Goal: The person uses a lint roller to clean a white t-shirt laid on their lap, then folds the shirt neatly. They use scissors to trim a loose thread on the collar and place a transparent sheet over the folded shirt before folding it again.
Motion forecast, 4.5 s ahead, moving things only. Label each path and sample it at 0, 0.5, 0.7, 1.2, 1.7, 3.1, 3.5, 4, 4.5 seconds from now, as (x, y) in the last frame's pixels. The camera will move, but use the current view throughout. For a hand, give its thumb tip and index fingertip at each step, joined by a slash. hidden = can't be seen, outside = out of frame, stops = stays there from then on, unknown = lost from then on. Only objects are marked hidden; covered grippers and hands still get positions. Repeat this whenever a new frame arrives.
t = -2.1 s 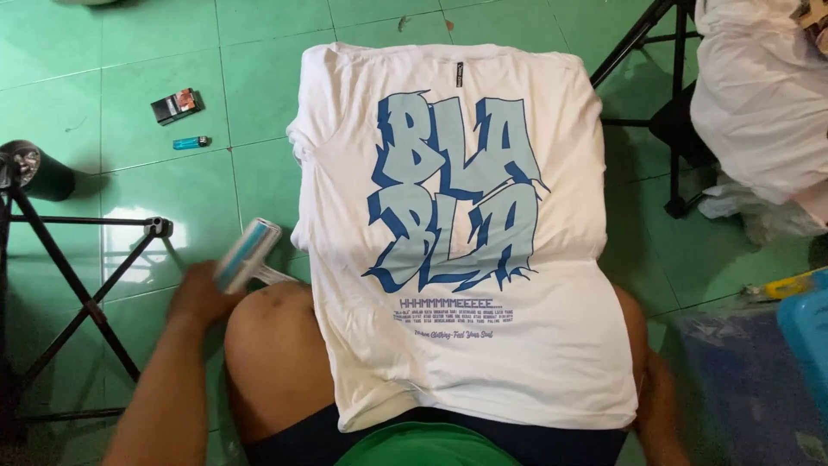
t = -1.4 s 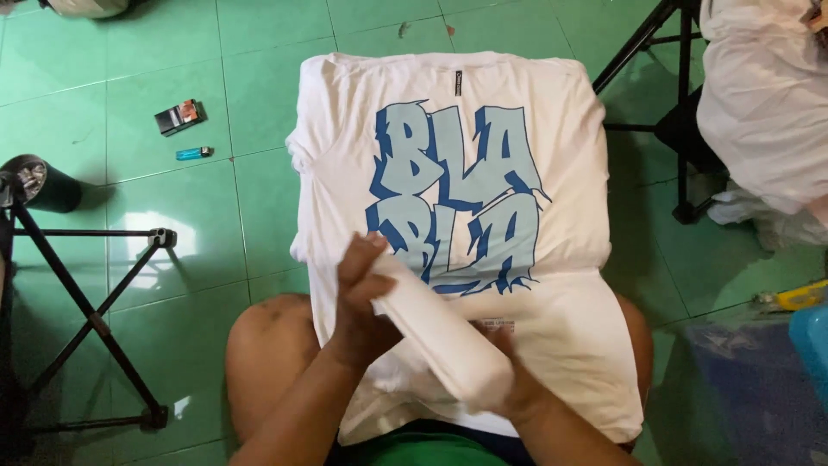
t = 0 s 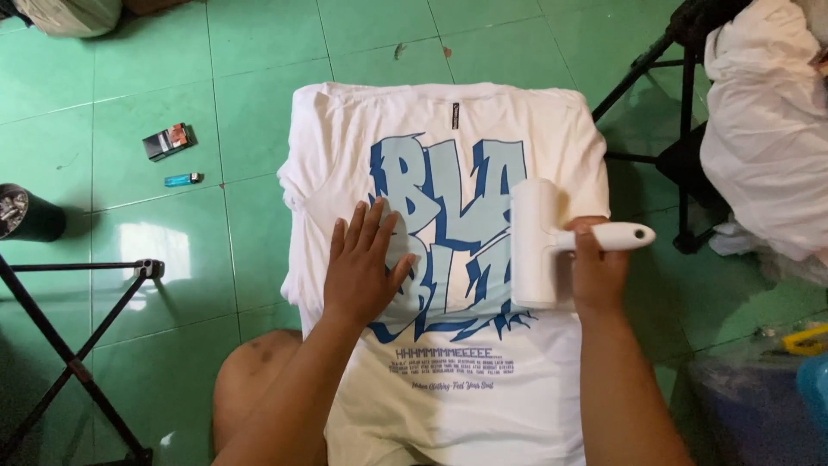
white lint roller: (549, 242) (526, 252) (522, 250) (518, 250) (513, 254) (525, 249) (527, 249) (519, 249) (524, 197)
right hand: (580, 230)/(571, 234) (551, 237)/(542, 243) (554, 235)/(543, 242) (556, 232)/(542, 241) (545, 232)/(531, 244) (562, 232)/(550, 240) (561, 234)/(549, 240) (552, 239)/(542, 242) (555, 186)/(550, 189)

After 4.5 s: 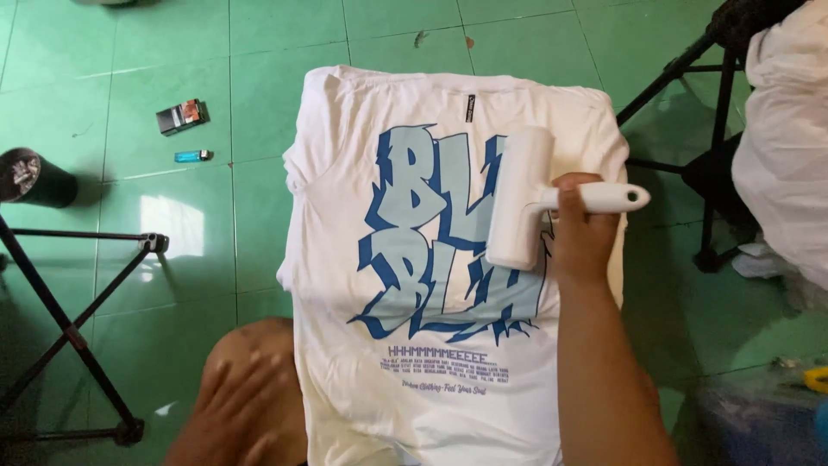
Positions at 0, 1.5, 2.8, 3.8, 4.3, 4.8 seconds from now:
white lint roller: (533, 198) (527, 198) (552, 171) (507, 236) (510, 238) (518, 237)
right hand: (568, 189)/(562, 191) (560, 186)/(551, 186) (597, 160)/(601, 157) (539, 220)/(539, 220) (537, 225)/(536, 222) (543, 221)/(541, 220)

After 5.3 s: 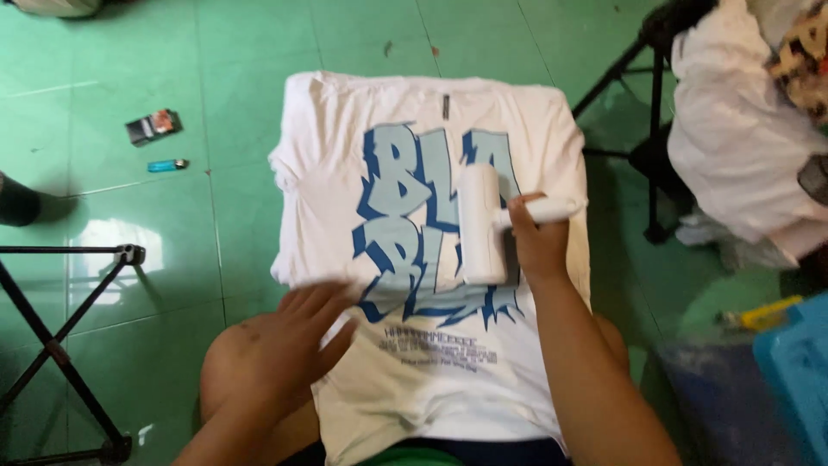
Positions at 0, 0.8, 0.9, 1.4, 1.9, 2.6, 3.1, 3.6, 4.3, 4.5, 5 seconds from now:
white lint roller: (492, 221) (510, 230) (535, 230) (502, 235) (525, 238) (505, 223) (410, 204) (540, 213) (412, 241) (457, 240) (557, 239)
left hand: (353, 325)/(355, 297) (398, 242)/(396, 209) (398, 241)/(395, 208) (396, 241)/(395, 209) (396, 241)/(396, 209) (381, 228)/(374, 194) (368, 230)/(368, 194) stops
right hand: (514, 205)/(513, 209) (536, 215)/(536, 218) (558, 215)/(557, 218) (525, 216)/(524, 224) (559, 220)/(557, 222) (531, 205)/(533, 207) (429, 184)/(428, 188) (566, 202)/(564, 199) (432, 229)/(427, 233) (478, 228)/(476, 230) (584, 227)/(581, 224)

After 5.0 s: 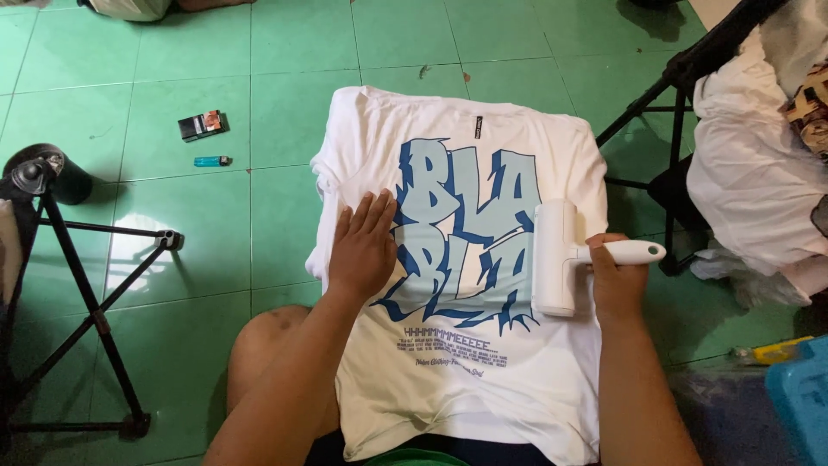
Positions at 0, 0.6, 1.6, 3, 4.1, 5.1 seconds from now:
white lint roller: (567, 256) (446, 247) (462, 226) (473, 234) (515, 225) (506, 221)
right hand: (593, 247)/(591, 244) (469, 235)/(464, 236) (490, 214)/(488, 215) (494, 224)/(494, 223) (541, 215)/(537, 215) (536, 208)/(531, 206)

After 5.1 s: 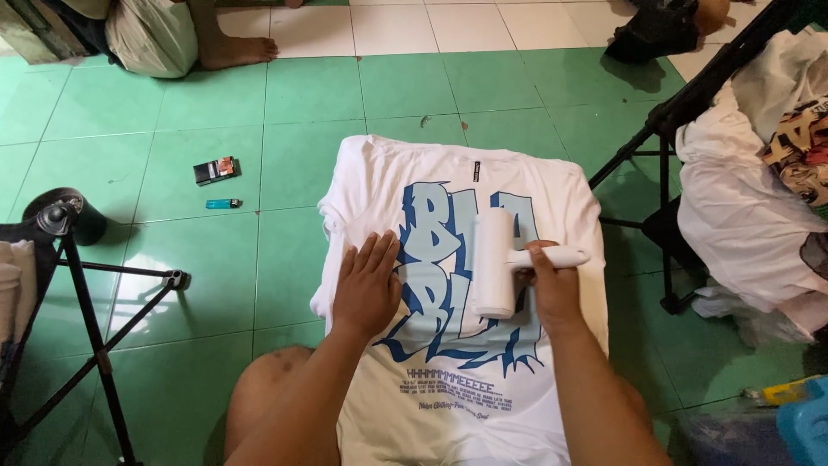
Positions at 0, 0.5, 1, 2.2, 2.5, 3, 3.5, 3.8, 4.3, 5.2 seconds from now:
white lint roller: (503, 261) (541, 265) (485, 267) (544, 243) (526, 227) (467, 231) (563, 228) (521, 221) (424, 221) (456, 224)
right hand: (531, 248)/(526, 246) (561, 254)/(561, 252) (507, 254)/(505, 255) (571, 231)/(573, 230) (551, 213)/(550, 211) (494, 214)/(493, 214) (584, 216)/(584, 211) (533, 259)/(539, 246) (504, 285)/(501, 268) (519, 251)/(514, 250)

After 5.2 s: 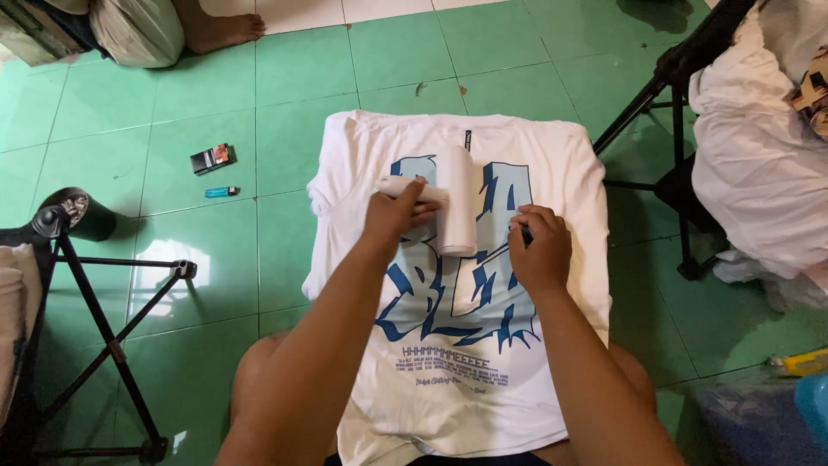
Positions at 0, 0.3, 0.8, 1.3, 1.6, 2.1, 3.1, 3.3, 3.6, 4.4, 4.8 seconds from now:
white lint roller: (448, 199) (439, 199) (383, 190) (408, 196) (366, 192) (428, 201) (419, 224) (381, 222) (417, 226) (401, 223) (406, 235)
left hand: (419, 182)/(409, 192) (424, 179)/(403, 191) (368, 167)/(364, 178) (393, 171)/(389, 185) (345, 169)/(343, 182) (413, 176)/(404, 188) (402, 205)/(395, 218) (366, 205)/(362, 217) (390, 208)/(390, 217) (371, 205)/(367, 213) (382, 217)/(379, 231)

